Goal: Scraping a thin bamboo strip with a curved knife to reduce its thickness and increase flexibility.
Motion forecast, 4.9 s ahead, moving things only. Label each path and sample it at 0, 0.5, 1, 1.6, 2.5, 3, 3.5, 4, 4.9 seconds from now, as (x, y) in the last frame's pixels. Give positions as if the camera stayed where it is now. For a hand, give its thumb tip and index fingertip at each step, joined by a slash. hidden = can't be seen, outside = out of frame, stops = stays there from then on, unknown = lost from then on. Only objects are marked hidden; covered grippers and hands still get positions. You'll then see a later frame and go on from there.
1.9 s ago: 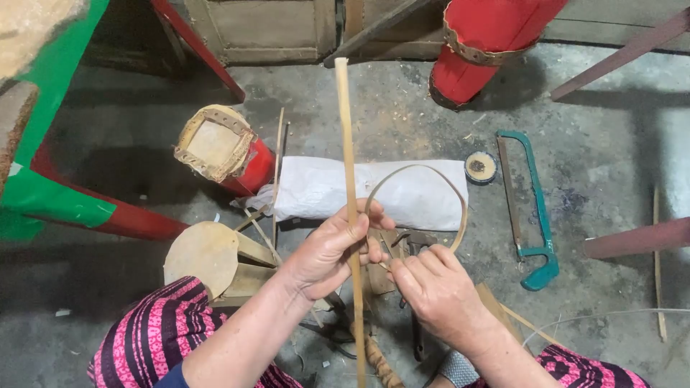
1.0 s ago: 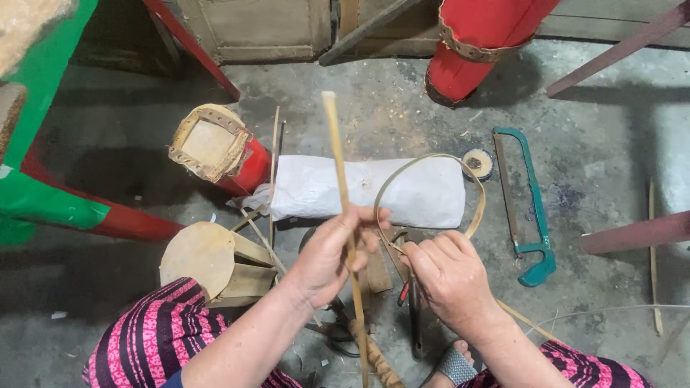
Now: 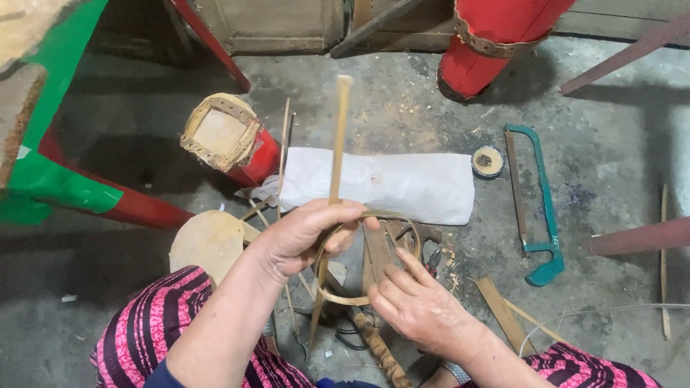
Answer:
long flat bamboo strip: (331, 210) (332, 212) (279, 190) (210, 201) (428, 209) (367, 255) (387, 295) (393, 234) (374, 210)
thin pliable bamboo strip: (377, 213) (388, 206) (489, 205) (480, 280) stops
left hand: (362, 208)/(377, 227) (363, 221)/(394, 226) (295, 168)/(321, 154) (217, 171)/(251, 151) (260, 173)/(268, 156) (213, 166)/(260, 137) (288, 176)/(298, 221) (215, 161)/(253, 187) (214, 178)/(199, 146)
right hand: (386, 293)/(374, 289) (396, 279)/(383, 277) (446, 203)/(450, 204) (366, 262)/(365, 262) (565, 210)/(539, 193) (492, 217)/(486, 186) (480, 242)/(479, 195) (511, 209)/(506, 197) (496, 220)/(502, 211)

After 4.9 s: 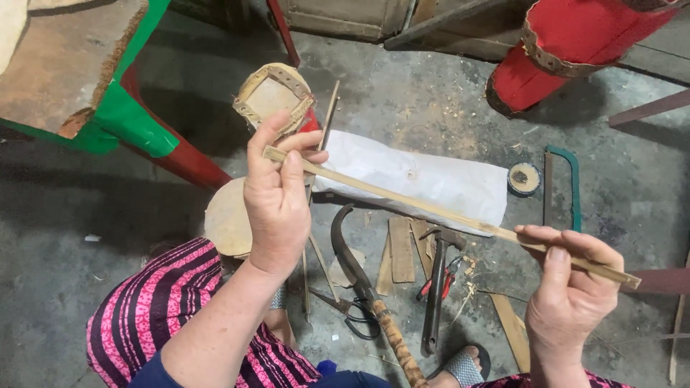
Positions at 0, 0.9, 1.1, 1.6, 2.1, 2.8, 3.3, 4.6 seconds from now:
long flat bamboo strip: (444, 213) (441, 278) (417, 293) (392, 307) (404, 230) (323, 227) (240, 201) (414, 226)
curved knife with wooden handle: (373, 300) (373, 300) (373, 300) (373, 300) (373, 300) (375, 293) (388, 282) (470, 256)
left hand: (293, 153)/(286, 118) (340, 245)/(383, 255) (348, 208)/(355, 251) (380, 220)/(351, 256) (287, 166)/(331, 149) (335, 197)/(366, 196) (224, 169)/(257, 170) (405, 220)/(420, 236)
right hand: (560, 245)/(569, 237) (522, 229)/(557, 202) (496, 248)/(503, 205) (464, 267)/(459, 224) (513, 239)/(528, 221) (368, 296)/(378, 268) (388, 295)/(385, 271) (456, 272)/(460, 217)

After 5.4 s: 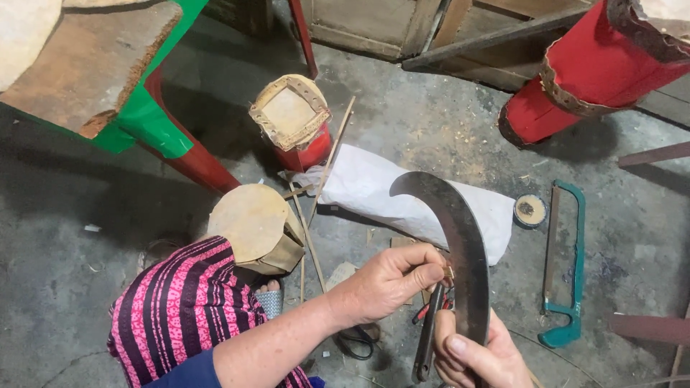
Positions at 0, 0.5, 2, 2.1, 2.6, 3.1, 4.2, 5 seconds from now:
long flat bamboo strip: (446, 272) (446, 273) (445, 274) (445, 275) (445, 275) (447, 279) (448, 286) (452, 285)
left hand: (443, 270)/(448, 282) (443, 270)/(439, 285) (443, 273)/(439, 289) (443, 274)/(439, 289) (443, 275)/(441, 290) (445, 277)/(443, 294) (446, 284)/(423, 301) (448, 281)/(431, 313)
right hand: (452, 339)/(458, 358) (449, 339)/(457, 361) (447, 335)/(451, 346) (449, 336)/(447, 335) (448, 335)/(440, 296) (447, 332)/(453, 344) (447, 335)/(451, 354) (457, 333)/(462, 348)

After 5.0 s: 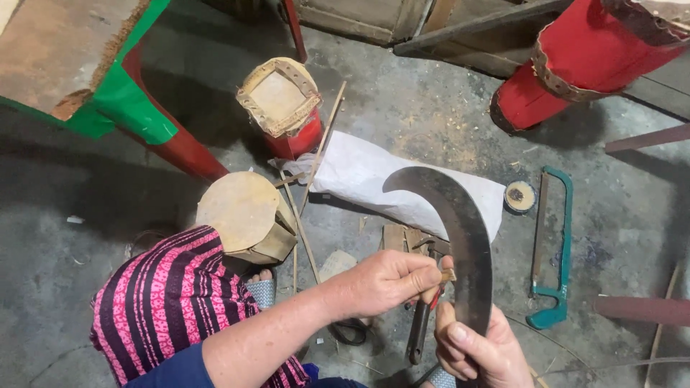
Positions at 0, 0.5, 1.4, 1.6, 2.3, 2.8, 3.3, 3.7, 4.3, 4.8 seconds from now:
long flat bamboo strip: (445, 276) (452, 285) (453, 286) (452, 288) (456, 294) (431, 271) (421, 271) (422, 274) (431, 273) (407, 270)
curved knife with wooden handle: (473, 293) (479, 299) (479, 299) (478, 300) (484, 299) (447, 287) (441, 290) (444, 292) (461, 299) (471, 304)
left hand: (442, 273)/(424, 304) (446, 285)/(431, 309) (445, 291)/(458, 291) (443, 292)/(456, 296) (447, 294)/(427, 317) (443, 264)/(406, 284) (434, 263)/(416, 286) (432, 269)/(419, 291) (420, 270)/(414, 289) (377, 261)/(375, 279)
right hand: (451, 324)/(455, 338) (447, 338)/(427, 280) (447, 326)/(430, 286) (446, 327)/(428, 283) (458, 329)/(433, 274) (424, 289)/(419, 257) (419, 292)/(415, 251) (422, 295)/(417, 295) (441, 289)/(436, 252) (449, 284)/(445, 247)

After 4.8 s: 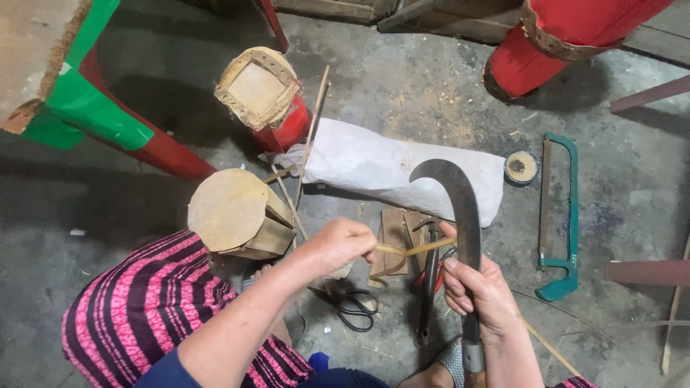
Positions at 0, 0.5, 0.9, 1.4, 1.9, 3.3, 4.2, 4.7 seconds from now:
long flat bamboo strip: (401, 252) (372, 248) (360, 244) (352, 266) (362, 253) (354, 243) (350, 239) (324, 240)
curved knife with wooden handle: (470, 280) (446, 269) (389, 277) (390, 274) (369, 282) (431, 271) (407, 267) (402, 266)
split-off bamboo sliver: hidden hidden hidden (412, 226) (403, 218) (374, 235) (349, 237) (343, 231)
left hand: (370, 245)/(369, 263) (351, 246)/(334, 262) (347, 247)/(336, 272) (327, 265)/(318, 293) (338, 265)/(326, 288) (296, 260)/(316, 272) (329, 242)/(329, 264) (323, 239)/(310, 260)
right hand: (446, 263)/(441, 225) (419, 254)/(421, 217) (373, 287)/(401, 226) (380, 287)/(401, 230) (355, 301)/(377, 236) (415, 257)/(423, 229) (391, 265)/(390, 243) (388, 260)/(387, 246)

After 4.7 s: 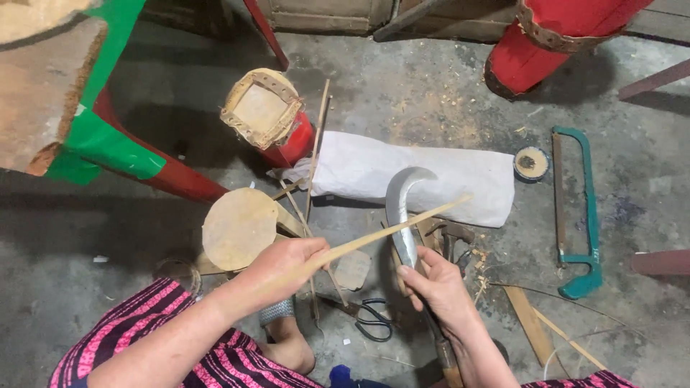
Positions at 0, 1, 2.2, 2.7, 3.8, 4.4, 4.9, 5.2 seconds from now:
long flat bamboo strip: (334, 254) (384, 244) (353, 126) (339, 173) (374, 183) (396, 233) (326, 189) (269, 121)
curved knife with wooden handle: (415, 275) (439, 269) (472, 270) (449, 269) (488, 266) (504, 269) (502, 270) (409, 297)
split-off bamboo sliver: (350, 246) (478, 193) stops
left hand: (333, 253)/(321, 275) (339, 253)/(348, 227) (353, 135)/(366, 132) (318, 130)/(294, 91) (373, 178)/(381, 200) (420, 239)/(434, 225) (328, 161)/(345, 129) (260, 102)/(250, 83)
right hand: (400, 270)/(398, 255) (429, 274)/(427, 228) (457, 286)/(467, 230) (435, 280)/(436, 232) (482, 289)/(470, 227) (493, 295)/(481, 289) (513, 261)/(492, 281) (388, 271)/(396, 246)

